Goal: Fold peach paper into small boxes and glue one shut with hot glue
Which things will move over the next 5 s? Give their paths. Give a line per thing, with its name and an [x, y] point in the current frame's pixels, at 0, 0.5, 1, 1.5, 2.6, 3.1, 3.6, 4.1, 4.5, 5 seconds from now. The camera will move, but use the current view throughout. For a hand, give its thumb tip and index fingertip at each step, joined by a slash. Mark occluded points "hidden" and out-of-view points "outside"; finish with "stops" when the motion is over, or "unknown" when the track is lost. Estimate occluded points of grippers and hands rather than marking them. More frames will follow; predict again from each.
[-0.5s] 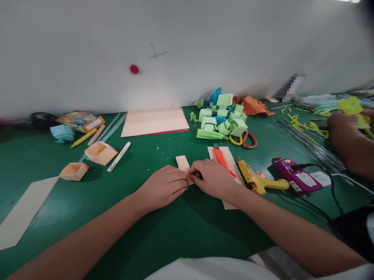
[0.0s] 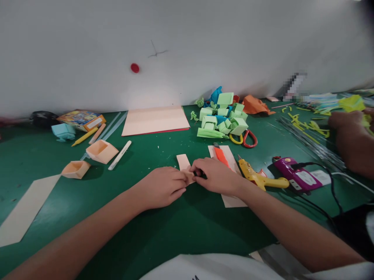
peach paper strip with folds: [186, 169] [186, 168] [185, 166] [191, 166] [183, 180] [184, 177] [184, 180] [185, 181] [185, 181] [186, 183]
left hand: [184, 189]/[187, 189] [182, 193]/[189, 191] [186, 188]/[190, 187] [183, 176]/[192, 172] [180, 167]/[181, 170] [177, 166]/[182, 167] [178, 172]/[180, 174] [180, 175]/[181, 177] [180, 177]/[183, 177] [182, 180]/[182, 176]
right hand: [196, 177]/[195, 176] [195, 182]/[194, 183] [194, 198]/[192, 190] [197, 174]/[193, 174] [190, 168]/[186, 168] [191, 167]/[187, 169] [191, 172]/[189, 175] [193, 176]/[189, 178] [193, 181]/[188, 179] [191, 178]/[188, 182]

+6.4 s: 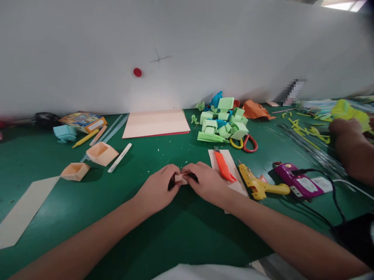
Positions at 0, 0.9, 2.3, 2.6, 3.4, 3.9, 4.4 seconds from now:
peach paper strip with folds: [181, 180] [176, 180] [181, 177] [181, 179] [181, 180] [181, 188] [180, 179]
left hand: [178, 180]/[177, 180] [177, 181]/[173, 179] [176, 186]/[178, 183] [176, 182]/[179, 182] [179, 184]/[173, 188] [184, 187]/[177, 193] [177, 183]/[175, 187]
right hand: [187, 176]/[182, 174] [182, 176]/[176, 175] [181, 186]/[178, 181] [183, 179]/[180, 181] [182, 186]/[188, 189] [181, 189]/[191, 194] [184, 183]/[189, 191]

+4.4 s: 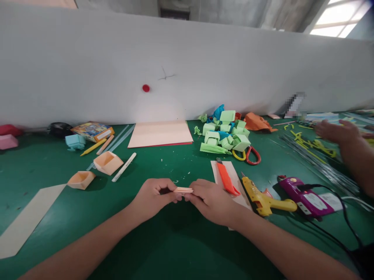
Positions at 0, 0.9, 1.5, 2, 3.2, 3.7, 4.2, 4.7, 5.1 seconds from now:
peach paper strip with folds: [183, 191] [186, 193] [186, 198] [183, 201] [181, 191] [181, 187] [181, 189] [182, 186] [179, 186]
left hand: [180, 195]/[179, 199] [184, 193]/[186, 193] [181, 196]/[181, 200] [179, 194]/[174, 203] [185, 198]/[186, 185] [181, 190]/[183, 178] [170, 180]/[179, 173] [184, 195]/[184, 181] [181, 194]/[185, 180]
right hand: [187, 195]/[193, 203] [192, 194]/[185, 190] [194, 193]/[187, 194] [188, 200]/[182, 197] [193, 191]/[182, 182] [183, 202]/[182, 181] [185, 195]/[183, 180] [183, 196]/[183, 184] [183, 199]/[180, 188]

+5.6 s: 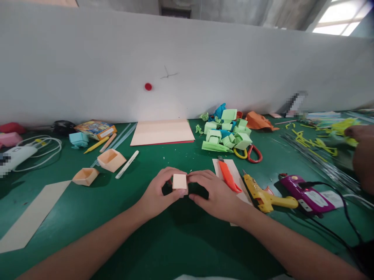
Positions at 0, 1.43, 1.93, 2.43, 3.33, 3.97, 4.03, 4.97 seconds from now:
yellow hot glue gun: [265, 197] [261, 196] [262, 192] [256, 177] [219, 187] [216, 185] [216, 185] [227, 177]
left hand: [184, 189]/[186, 177] [187, 193]/[186, 176] [184, 183]/[190, 185] [180, 183]/[189, 188] [181, 188]/[188, 191] [182, 188]/[188, 192] [182, 189]/[188, 192] [181, 190]/[193, 187]
right hand: [193, 196]/[185, 184] [281, 208]/[264, 183] [276, 199]/[263, 186] [253, 187]/[244, 181] [219, 200]/[207, 197] [216, 197]/[209, 201] [216, 196]/[209, 200] [224, 188]/[212, 185]

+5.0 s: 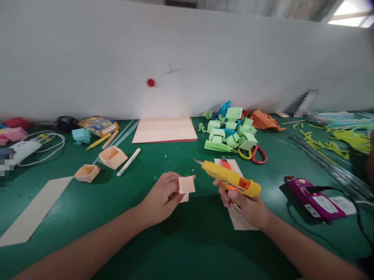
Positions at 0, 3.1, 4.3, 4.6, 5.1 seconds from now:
peach paper strip with folds: [186, 187] [177, 221] stops
yellow hot glue gun: [231, 180] hidden [223, 157] [229, 156] [233, 159]
translucent glue stick: hidden [184, 201] [158, 200] [161, 203] [167, 213]
left hand: [183, 190]/[194, 187] [163, 209]/[179, 205] [157, 201]/[169, 192] [160, 205]/[171, 197] [171, 211]/[176, 215]

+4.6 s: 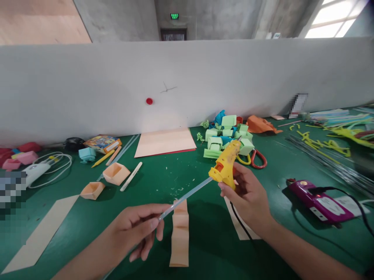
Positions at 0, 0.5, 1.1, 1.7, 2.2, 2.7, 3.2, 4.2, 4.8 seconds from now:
yellow hot glue gun: [226, 164] [230, 166] [229, 175] [228, 180] [213, 174] [211, 177] [213, 174] [216, 175] [212, 177]
translucent glue stick: [164, 215] [170, 226] [176, 226] [178, 232] [173, 238] [167, 240] [184, 238] [180, 245] [160, 232]
left hand: [163, 218]/[173, 209] [173, 223]/[179, 227] [180, 224]/[180, 233] [183, 228]/[184, 237] [178, 233]/[185, 226] [165, 239]/[177, 212] [200, 187]/[207, 181] [202, 195]/[195, 213] [202, 196]/[187, 213]
right hand: [220, 183]/[227, 164] [222, 184]/[230, 166] [220, 194]/[227, 174] [220, 201]/[226, 179] [212, 199]/[214, 176] [212, 199]/[214, 176] [214, 197]/[217, 175] [216, 194]/[221, 175] [212, 199]/[216, 178]

